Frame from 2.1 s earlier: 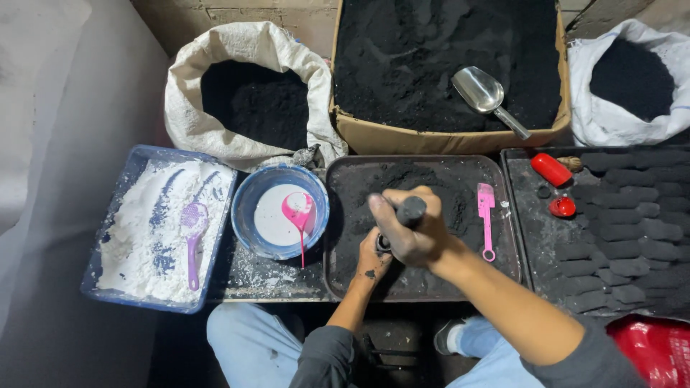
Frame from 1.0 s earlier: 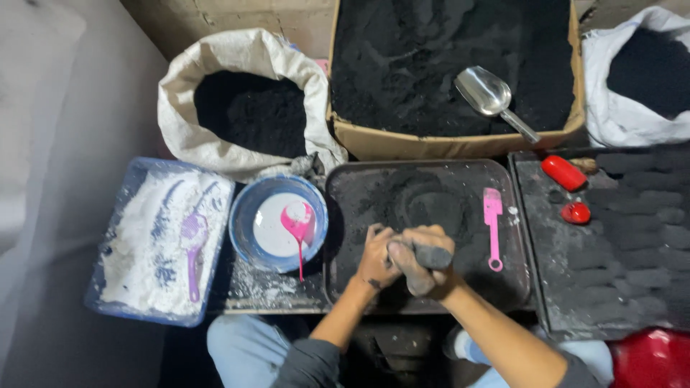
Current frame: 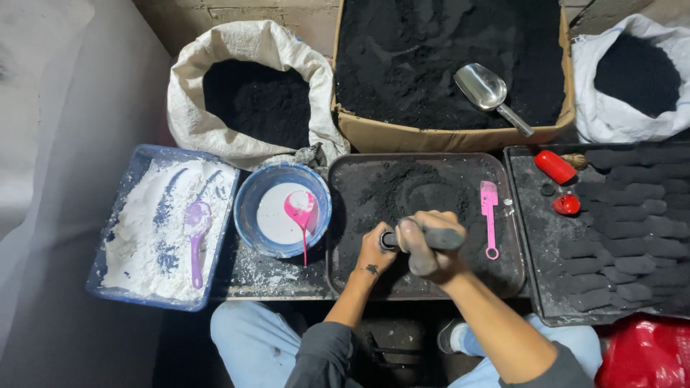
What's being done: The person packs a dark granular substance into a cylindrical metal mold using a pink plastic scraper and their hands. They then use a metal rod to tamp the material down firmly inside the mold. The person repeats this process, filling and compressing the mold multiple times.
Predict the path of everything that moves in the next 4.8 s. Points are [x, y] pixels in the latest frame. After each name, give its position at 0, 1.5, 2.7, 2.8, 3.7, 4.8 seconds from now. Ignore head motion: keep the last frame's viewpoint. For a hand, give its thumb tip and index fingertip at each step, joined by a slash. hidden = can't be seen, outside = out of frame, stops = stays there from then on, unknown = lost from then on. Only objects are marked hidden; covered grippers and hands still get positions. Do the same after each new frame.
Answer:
long dark tamping rod: [424, 239] [441, 223] [415, 215] [413, 215] [420, 222] [420, 226]
left hand: [400, 244]/[393, 237] [403, 242]/[395, 231] [401, 228]/[393, 238] [400, 224]/[395, 238] [399, 243]/[392, 231] [399, 234]/[396, 239]
right hand: [400, 218]/[412, 253] [430, 197]/[434, 237] [392, 198]/[403, 229] [393, 203]/[379, 211] [394, 200]/[407, 237] [392, 210]/[408, 239]

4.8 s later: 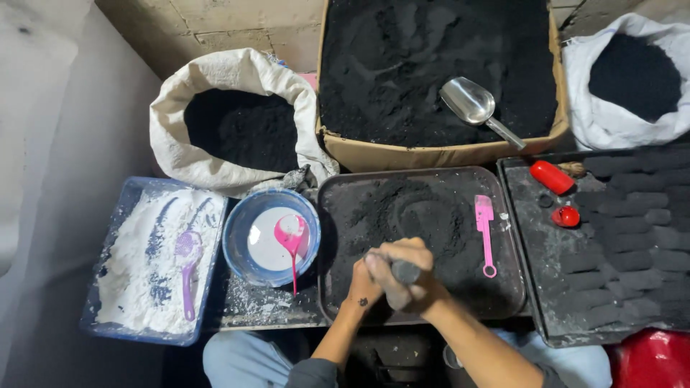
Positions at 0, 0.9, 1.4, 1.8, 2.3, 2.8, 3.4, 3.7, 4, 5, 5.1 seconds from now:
cylindrical metal mold: hidden [380, 263] [378, 263] [377, 264] [375, 264] [371, 262] [374, 261] [379, 264] [381, 267] [366, 254] [365, 252]
long dark tamping rod: [396, 271] [403, 260] [393, 250] [404, 259] [401, 263] [386, 241] [401, 249] [441, 259] [546, 315] [474, 327] [473, 323]
left hand: [389, 261]/[386, 265] [400, 261]/[386, 259] [395, 259]/[388, 256] [399, 271]/[388, 252] [394, 269]/[383, 256] [395, 268]/[380, 255] [385, 272]/[374, 252] [386, 274]/[381, 254] [391, 276]/[382, 259] [381, 250]/[368, 235] [380, 250]/[370, 236]
right hand: [365, 256]/[385, 284] [377, 244]/[392, 273] [362, 237]/[378, 263] [382, 237]/[398, 273] [378, 241]/[394, 277] [363, 225]/[381, 255] [371, 253]/[373, 264] [408, 243]/[408, 273] [517, 285]/[495, 307] [475, 319]/[460, 313] [458, 301]/[464, 311]

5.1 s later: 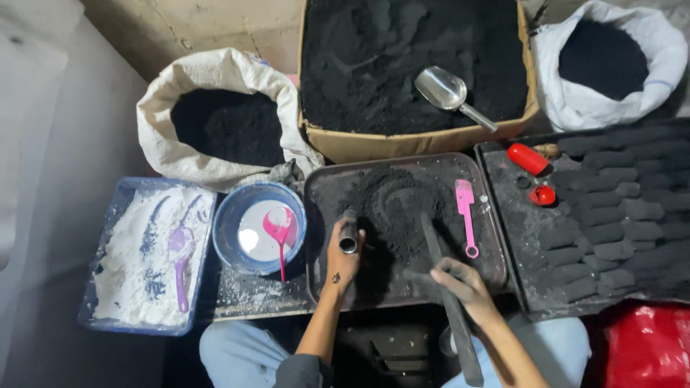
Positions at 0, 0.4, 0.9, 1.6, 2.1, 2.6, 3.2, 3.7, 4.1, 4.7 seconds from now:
cylindrical metal mold: [348, 235] [362, 228] [363, 220] [379, 226] [378, 226] [378, 230] [378, 231] [378, 231] [378, 231] [385, 240]
long dark tamping rod: [448, 293] [445, 282] [417, 297] [414, 302] [412, 302] [410, 304] [409, 303] [408, 303] [407, 302] [413, 303]
left hand: [362, 232]/[353, 220] [373, 256]/[363, 218] [364, 220]/[358, 214] [387, 225]/[361, 212] [384, 225]/[359, 212] [385, 229]/[361, 218] [386, 230]/[361, 218] [386, 230]/[360, 218] [385, 231]/[360, 219] [394, 241]/[366, 227]
right hand: [434, 273]/[440, 283] [440, 285]/[438, 285] [437, 331]/[430, 316] [418, 310]/[414, 315] [414, 310]/[406, 303] [412, 311]/[407, 298] [410, 311]/[404, 299] [409, 310]/[401, 301] [407, 310]/[400, 300] [412, 309]/[406, 311]

